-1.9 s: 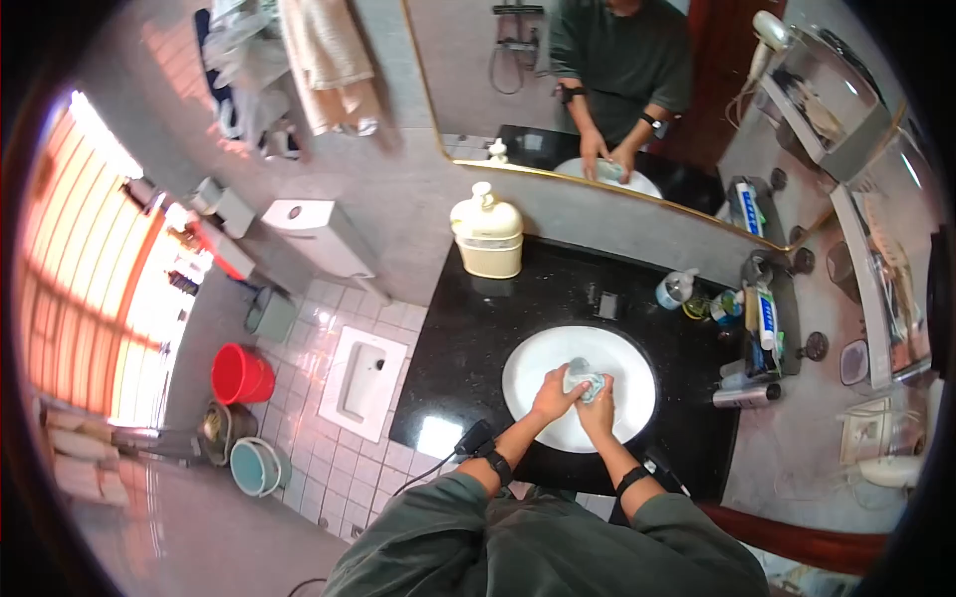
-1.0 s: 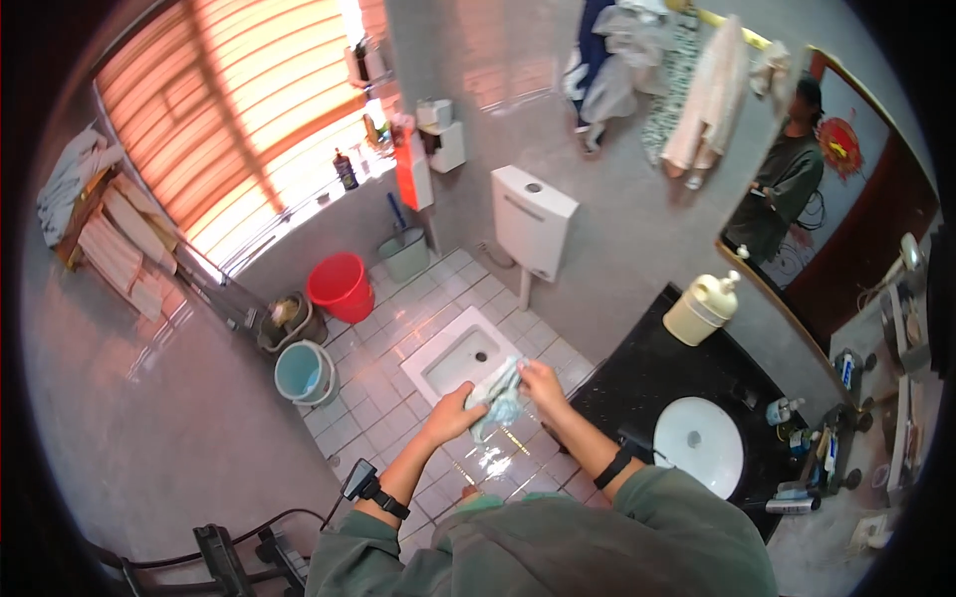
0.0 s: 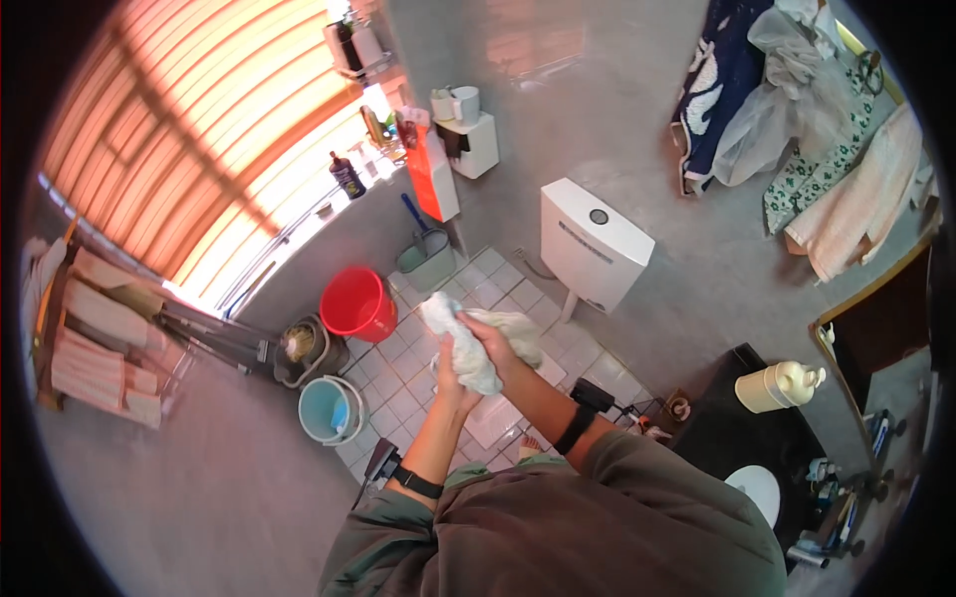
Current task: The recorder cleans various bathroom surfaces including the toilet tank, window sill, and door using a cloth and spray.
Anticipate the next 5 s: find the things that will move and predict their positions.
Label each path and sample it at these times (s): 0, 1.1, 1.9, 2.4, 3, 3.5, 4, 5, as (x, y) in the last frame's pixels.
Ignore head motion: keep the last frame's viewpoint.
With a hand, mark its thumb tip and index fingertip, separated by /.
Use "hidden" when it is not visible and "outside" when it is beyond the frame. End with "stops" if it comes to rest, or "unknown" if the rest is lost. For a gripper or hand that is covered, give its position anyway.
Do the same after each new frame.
white cleaning cloth: (471, 346) (496, 299) (483, 305) (493, 333) (490, 321) (497, 299) hidden hidden
white paper tissue: hidden hidden hidden hidden (438, 279) (481, 251) (512, 245) (531, 253)
left hand: (449, 334)/(474, 326) (497, 292)/(507, 298) (452, 271)/(457, 275) (442, 239)/(450, 238) (433, 288)/(436, 288) (460, 268)/(465, 271) (481, 270)/(482, 266) (517, 253)/(528, 251)
right hand: (461, 312)/(442, 314) (507, 277)/(495, 280) (500, 284)/(507, 304) (507, 320)/(514, 342) (501, 313)/(509, 331) (459, 318)/(474, 322) (453, 303)/(468, 306) (490, 328)/(497, 324)

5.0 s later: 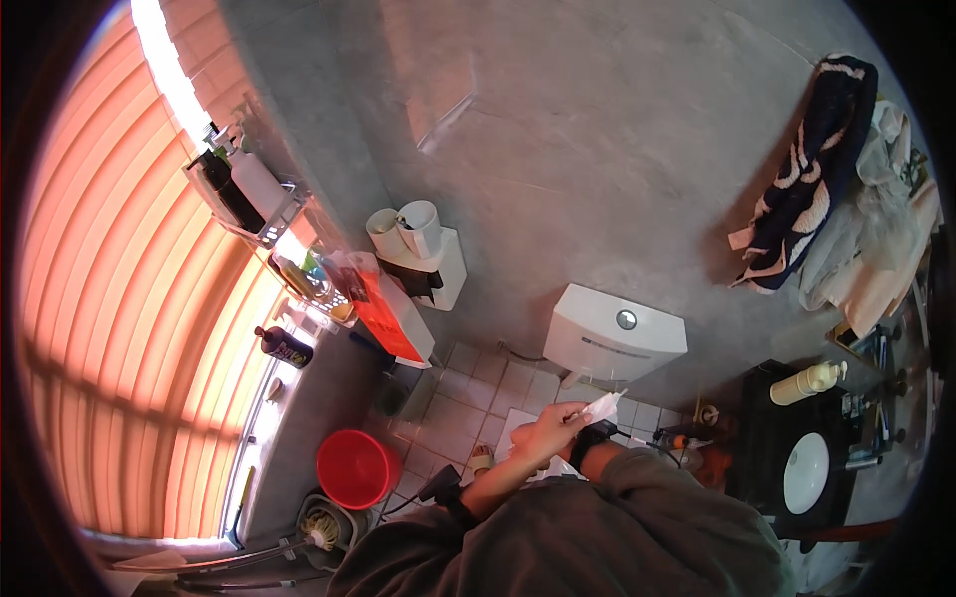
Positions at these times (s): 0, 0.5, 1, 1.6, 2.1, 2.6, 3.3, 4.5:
white cleaning cloth: hidden hidden hidden (520, 409) (495, 381) (492, 424) (483, 446) (483, 432)
white paper tissue: (600, 407) (575, 389) (566, 409) (505, 362) (520, 364) (533, 366) (418, 376) hidden
left hand: (589, 416)/(592, 403) (566, 405)/(564, 392) (538, 434)/(556, 425) (486, 355)/(493, 346) (510, 349)/(517, 330) (517, 393)/(517, 390) (489, 367)/(484, 360) (475, 432)/(475, 423)
right hand: (541, 460)/(543, 450) (546, 447)/(546, 439) (516, 420)/(517, 414) (519, 386)/(523, 379) (530, 335)/(518, 338) (534, 346)/(544, 345) (424, 376)/(420, 369) (560, 437)/(559, 434)

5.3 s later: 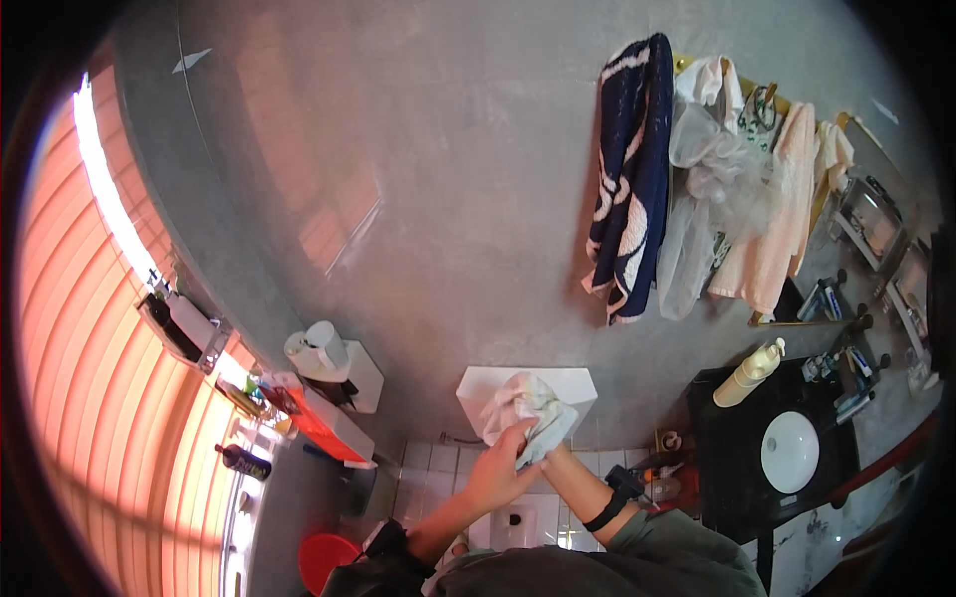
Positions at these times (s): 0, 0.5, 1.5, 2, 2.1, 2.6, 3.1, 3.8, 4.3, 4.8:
white cleaning cloth: (529, 413) (449, 418) (482, 395) (462, 400) (483, 392) (534, 392) (594, 395) (482, 385) stops
left hand: (538, 461)/(528, 422) (466, 453)/(472, 430) (444, 479)/(446, 464) (423, 485)/(425, 470) (426, 482)/(428, 466) (437, 483)/(440, 469) (449, 449)/(452, 437) (432, 465)/(433, 454) (428, 472)/(427, 455) (411, 475)/(403, 455)
right hand: (522, 396)/(514, 399) (466, 420)/(452, 418) (482, 410)/(485, 405) (452, 410)/(459, 405) (478, 399)/(489, 395) (505, 398)/(525, 386) (599, 389)/(601, 391) (468, 394)/(467, 384) stops

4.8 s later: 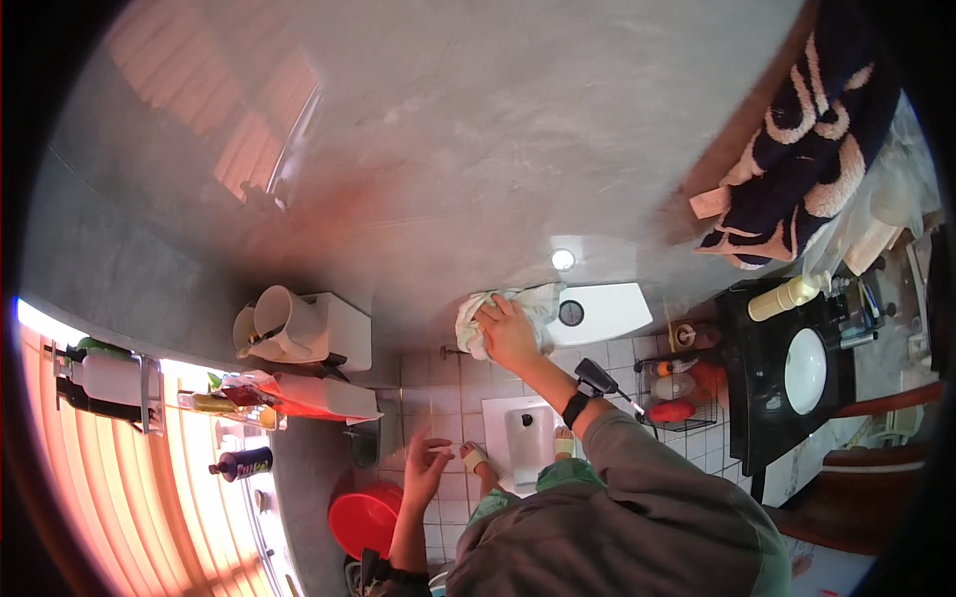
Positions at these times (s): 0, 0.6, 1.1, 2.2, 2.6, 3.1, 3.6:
white cleaning cloth: (503, 316) (492, 317) (549, 74) (486, 300) (612, 303) (647, 327) (593, 421)
white mug with handle: (287, 319) (287, 319) (287, 319) (294, 320) (371, 316) (564, 297) (565, 295)
left hand: (442, 451)/(425, 426) (450, 454)/(434, 428) (420, 429)/(402, 401) (326, 352)/(316, 344) (393, 363)/(385, 356) (561, 342)/(556, 330) (475, 363)/(444, 350)
right hand: (494, 328)/(486, 314) (476, 342)/(473, 325) (523, 132)/(532, 96) (500, 310)/(486, 295) (603, 320)/(604, 310) (654, 316)/(650, 315) (596, 405)/(579, 402)

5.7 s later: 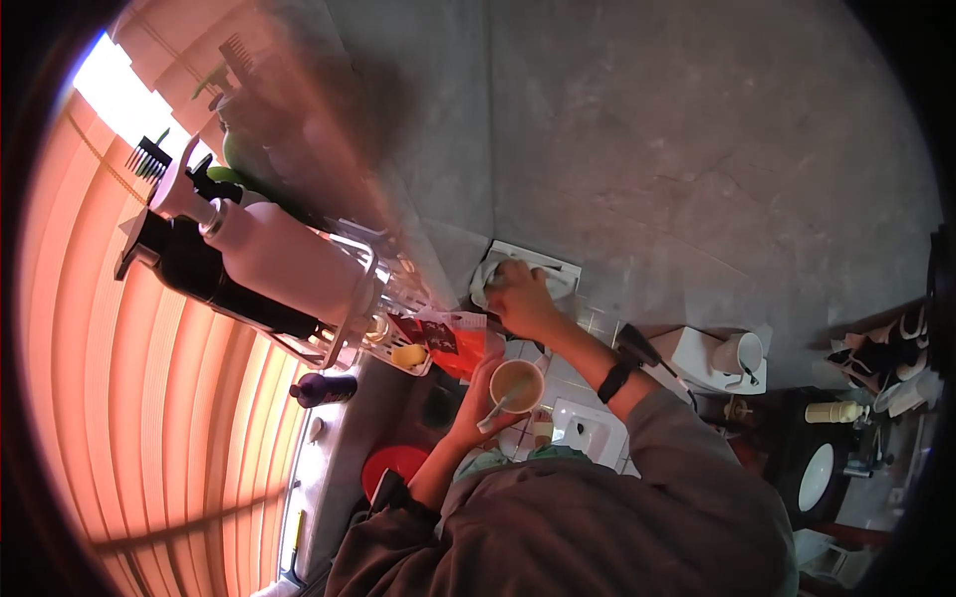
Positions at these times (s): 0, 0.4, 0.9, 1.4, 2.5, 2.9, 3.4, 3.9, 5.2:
white cleaning cloth: (496, 279) (510, 285) (516, 285) (516, 280) (569, 308) (577, 331) (529, 277) (550, 290) (667, 410)
white mug with handle: (738, 354) (738, 354) (738, 354) (738, 354) (738, 354) (738, 354) (738, 354) (738, 354) (694, 341)
cream cup with toothbrush: (515, 388) (483, 391) (466, 402) (487, 396) (459, 406) (468, 396) (465, 400) (496, 311) (502, 267)
left hand: (527, 417)/(506, 363) (497, 419)/(475, 367) (487, 428)/(458, 379) (503, 422)/(478, 374) (479, 435)/(449, 380) (484, 426)/(459, 370) (484, 430)/(459, 376) (515, 344)/(477, 300) (504, 335)/(475, 302)
right hand: (500, 295)/(494, 283) (521, 314)/(515, 304) (517, 313)/(519, 301) (491, 273)/(495, 261) (573, 316)/(571, 309) (571, 317)/(568, 311) (508, 300)/(508, 277) (545, 329)/(538, 317) (679, 381)/(677, 378)

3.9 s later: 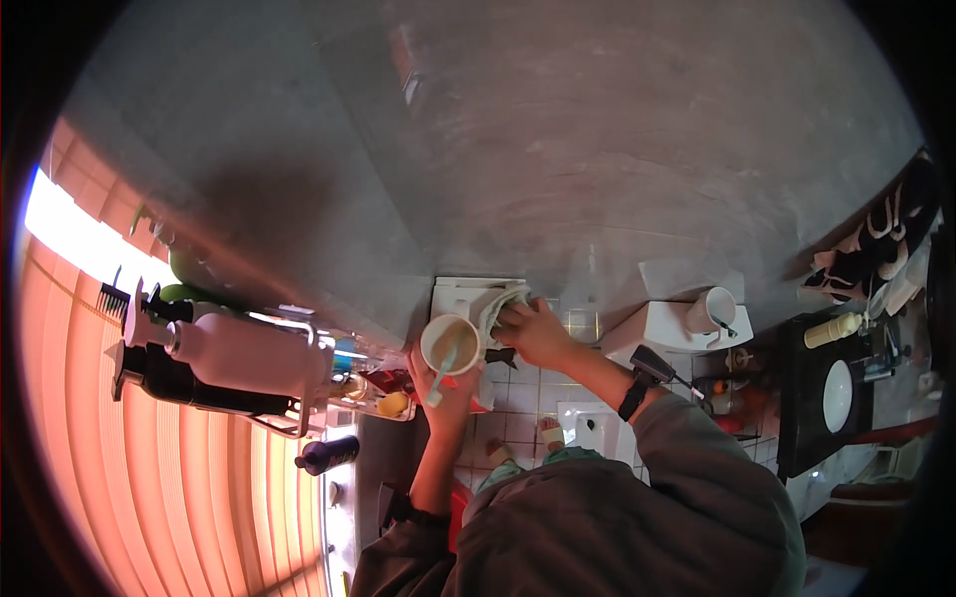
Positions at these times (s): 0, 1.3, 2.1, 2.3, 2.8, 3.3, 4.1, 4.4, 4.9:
white cleaning cloth: (500, 309) (652, 387) (524, 376) (537, 377) (507, 443) (418, 458) (283, 395) (375, 461) (414, 511)
white mug with handle: (711, 310) (656, 314) (496, 300) stops
cream cup with toothbrush: (450, 345) (447, 302) stops
left hand: (478, 369)/(432, 339) (467, 364)/(428, 343) (432, 460)/(390, 449) (421, 460)/(381, 445) (452, 475)/(429, 442) (395, 452)/(389, 432) (269, 402)/(259, 389) (398, 473)/(370, 456) outside
right hand: (507, 346)/(496, 338) (654, 356)/(652, 354) (513, 333)/(516, 324) (530, 333)/(539, 311) (519, 398)/(495, 407) (409, 435)/(402, 427) (439, 445)/(427, 434) (406, 460)/(397, 450) (400, 499)/(403, 503)

